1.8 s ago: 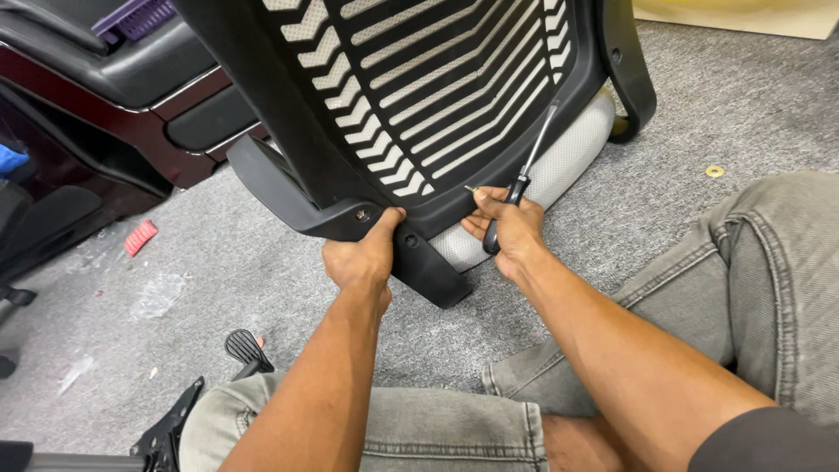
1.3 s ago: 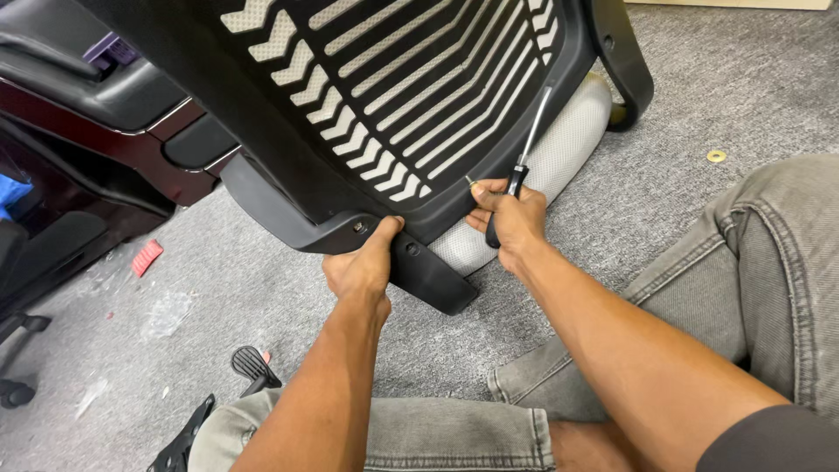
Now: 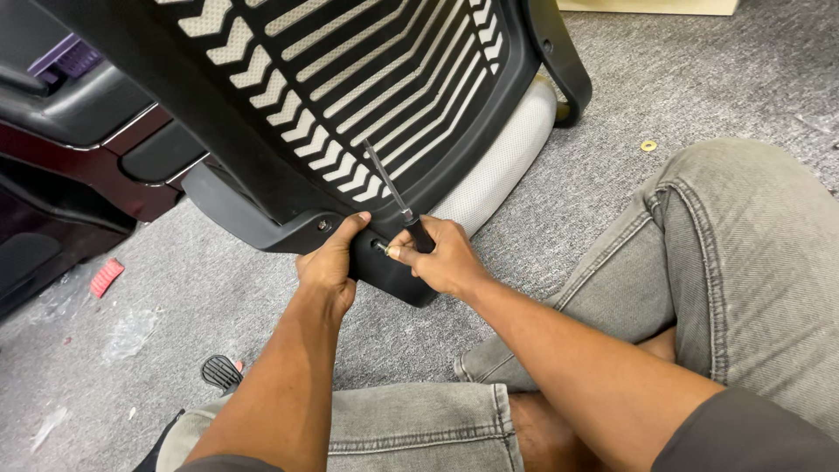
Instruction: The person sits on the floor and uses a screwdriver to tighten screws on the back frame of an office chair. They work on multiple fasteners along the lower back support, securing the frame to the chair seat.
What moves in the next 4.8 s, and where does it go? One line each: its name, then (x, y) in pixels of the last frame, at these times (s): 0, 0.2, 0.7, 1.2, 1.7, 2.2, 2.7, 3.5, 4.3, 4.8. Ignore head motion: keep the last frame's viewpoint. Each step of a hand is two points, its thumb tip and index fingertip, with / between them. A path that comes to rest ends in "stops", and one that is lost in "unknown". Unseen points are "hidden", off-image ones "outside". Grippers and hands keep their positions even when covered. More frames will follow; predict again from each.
black-handled screwdriver: (410, 220) (402, 222) (401, 212) (388, 222) (413, 226) (431, 261) (435, 290) (425, 286) (410, 288) (423, 280)
small brass screw: (384, 248) (378, 246) (377, 247) (374, 248) (377, 249) (377, 249) (366, 251) (368, 248) (358, 251) (358, 250)
black and grey mesh office chair: (387, 118) (388, 119) (384, 128) (382, 131) (374, 127) (377, 130) (372, 127) (368, 133) (363, 140) (361, 141)
left hand: (366, 216)/(345, 216) (366, 217)/(348, 216) (366, 222)/(346, 222) (364, 223)/(348, 221) (367, 232)/(350, 226) (385, 257)/(349, 241) (379, 257)/(348, 242) (377, 257)/(347, 243) (374, 255)/(343, 244) (371, 253)/(339, 241)
right hand: (388, 249)/(395, 248) (380, 248)/(388, 246) (377, 246)/(391, 246) (375, 245)/(388, 242) (393, 257)/(408, 259) (458, 296)/(450, 262) (459, 316)/(453, 286) (443, 296)/(440, 294) (418, 299)/(419, 278) (447, 304)/(439, 273)

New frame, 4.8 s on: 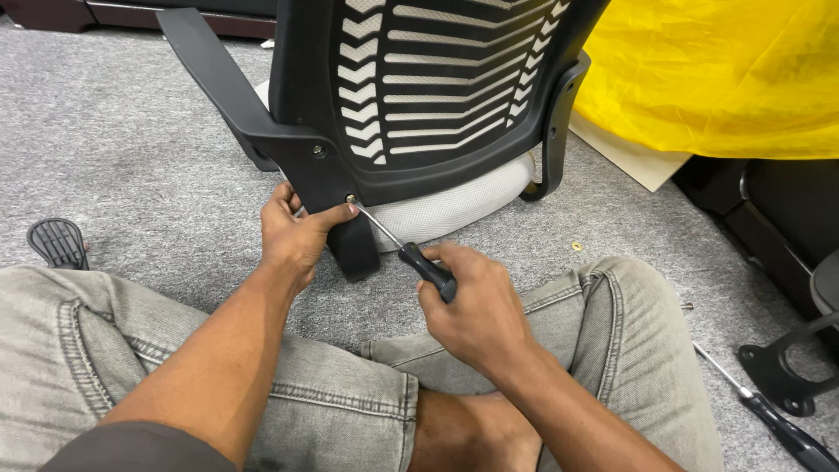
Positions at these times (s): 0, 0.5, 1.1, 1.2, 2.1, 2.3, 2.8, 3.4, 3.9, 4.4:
right hand: (425, 284)/(425, 256) (421, 279)/(418, 248) (419, 285)/(422, 276) (411, 277)/(416, 252) (429, 267)/(422, 273) (427, 251)/(418, 274) (429, 248)/(418, 256) (437, 250)/(424, 263) (434, 255)/(420, 272) (423, 233)/(421, 248)

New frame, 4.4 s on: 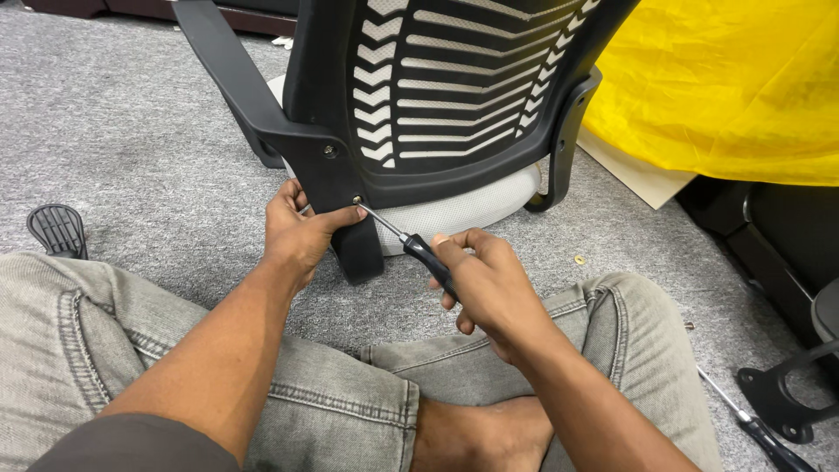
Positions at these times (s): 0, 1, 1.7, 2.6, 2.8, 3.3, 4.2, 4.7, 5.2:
right hand: (435, 238)/(431, 253) (436, 255)/(423, 261) (428, 267)/(432, 259) (419, 256)/(419, 263) (426, 270)/(428, 258) (418, 268)/(425, 265) (438, 252)/(424, 265) (442, 256)/(420, 274) (414, 284)/(423, 257)

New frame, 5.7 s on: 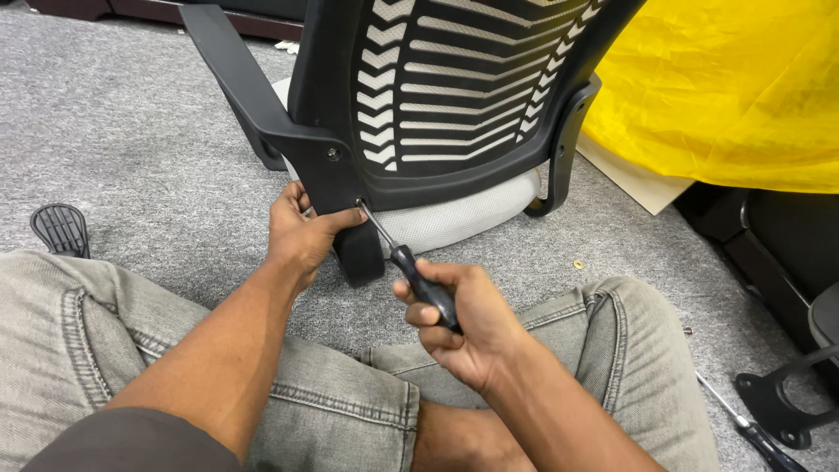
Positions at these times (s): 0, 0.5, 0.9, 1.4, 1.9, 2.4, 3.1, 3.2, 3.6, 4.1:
right hand: (417, 262)/(408, 281) (419, 271)/(416, 263) (414, 279)/(420, 260) (419, 277)/(420, 255) (406, 288)/(409, 277) (432, 258)/(414, 275) (413, 274)/(417, 248) (405, 269)/(414, 250) (433, 258)/(414, 264) (401, 296)/(414, 266)

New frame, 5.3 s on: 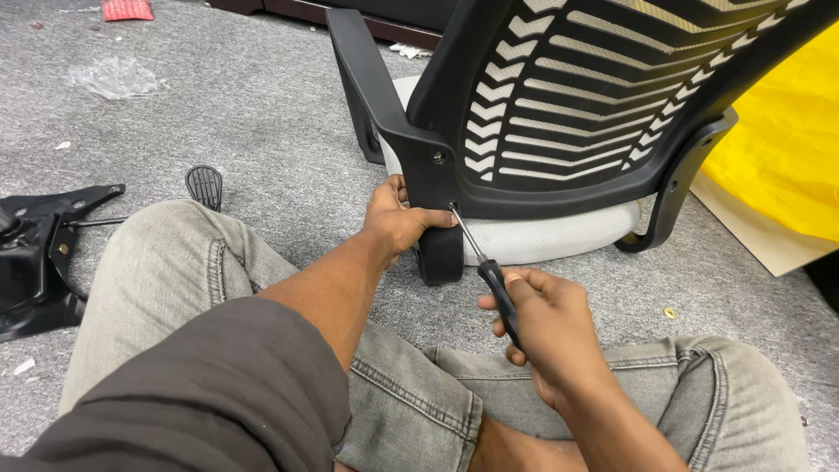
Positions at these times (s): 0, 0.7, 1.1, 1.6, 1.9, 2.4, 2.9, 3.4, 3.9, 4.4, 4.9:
right hand: (510, 277)/(494, 282) (488, 292)/(489, 283) (504, 276)/(481, 280) (492, 296)/(501, 275) (472, 288)/(463, 296) (499, 291)/(484, 290) (489, 291)/(495, 277) (497, 285)/(498, 279) (496, 286)/(492, 282) (488, 291)/(488, 280) (487, 294)/(495, 280)

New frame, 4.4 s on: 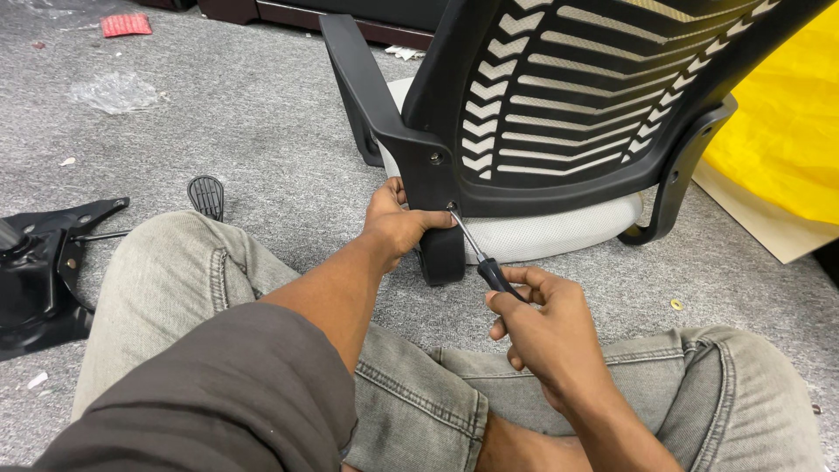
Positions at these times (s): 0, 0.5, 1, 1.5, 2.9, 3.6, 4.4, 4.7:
black-handled screwdriver: (490, 271) (489, 270) (489, 275) (489, 273) (493, 264) (500, 279) (601, 273) (639, 272)
small brass screw: (451, 206) (450, 208) (465, 210) (465, 210) (471, 206) (479, 207) (493, 192) (493, 192)
left hand: (452, 222)/(421, 189) (451, 222)/(421, 188) (451, 222)/(422, 187) (452, 223)/(423, 188) (452, 222)/(425, 187) (466, 244)/(427, 209) (462, 234)/(389, 196) (429, 226)/(352, 182)
right hand: (489, 289)/(490, 278) (488, 292)/(497, 277) (486, 288)/(497, 262) (493, 305)/(506, 267) (499, 276)/(501, 267) (511, 281)/(506, 296) (605, 283)/(591, 289) (639, 283)/(629, 289)

